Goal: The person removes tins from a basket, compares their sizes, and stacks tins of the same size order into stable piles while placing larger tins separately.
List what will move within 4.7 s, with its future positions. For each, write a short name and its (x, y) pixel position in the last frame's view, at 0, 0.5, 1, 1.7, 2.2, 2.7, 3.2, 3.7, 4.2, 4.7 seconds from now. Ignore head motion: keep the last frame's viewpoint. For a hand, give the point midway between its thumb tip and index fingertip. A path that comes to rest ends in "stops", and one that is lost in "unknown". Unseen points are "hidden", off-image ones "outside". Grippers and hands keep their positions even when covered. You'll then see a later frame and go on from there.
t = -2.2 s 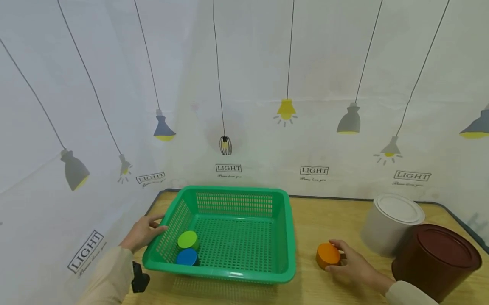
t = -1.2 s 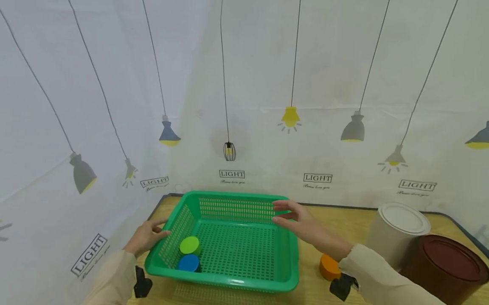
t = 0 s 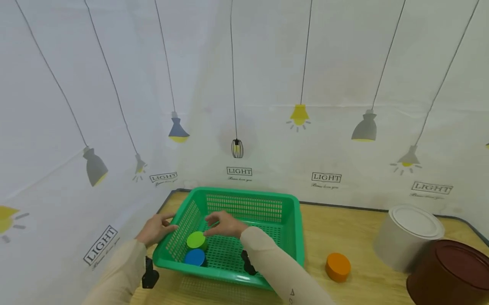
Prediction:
small lime green tin: (196, 241) (196, 241) (197, 241) (199, 240) (196, 241) (200, 240) (202, 242) (207, 248) (208, 248) (215, 234)
right hand: (208, 224) (202, 231) (204, 233) (203, 234) (207, 232) (204, 233) (210, 230) (212, 238) (208, 242) (216, 229)

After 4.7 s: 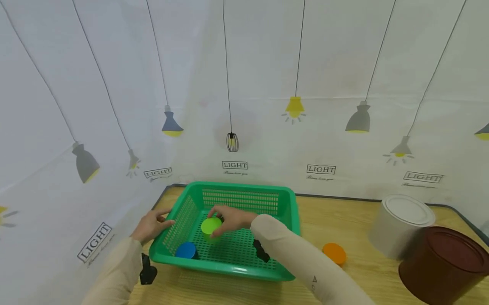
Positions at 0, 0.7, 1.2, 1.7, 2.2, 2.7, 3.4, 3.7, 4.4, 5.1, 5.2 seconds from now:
small lime green tin: (212, 229) (288, 211) (335, 238) (336, 248) stops
right hand: (212, 224) (285, 207) (329, 228) (331, 238) (334, 231) (307, 201) (215, 205) (204, 228) (194, 241) (203, 241) (202, 241)

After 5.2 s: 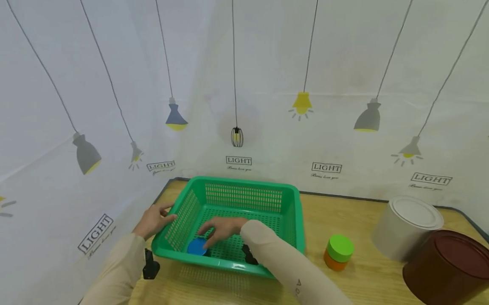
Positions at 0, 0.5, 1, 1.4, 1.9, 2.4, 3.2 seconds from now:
small blue tin: (199, 248) (203, 249) (204, 249) (207, 244) (210, 239) (218, 221) (333, 221)
right hand: (204, 237) (208, 237) (207, 242) (209, 238) (212, 233) (219, 216) (324, 212)

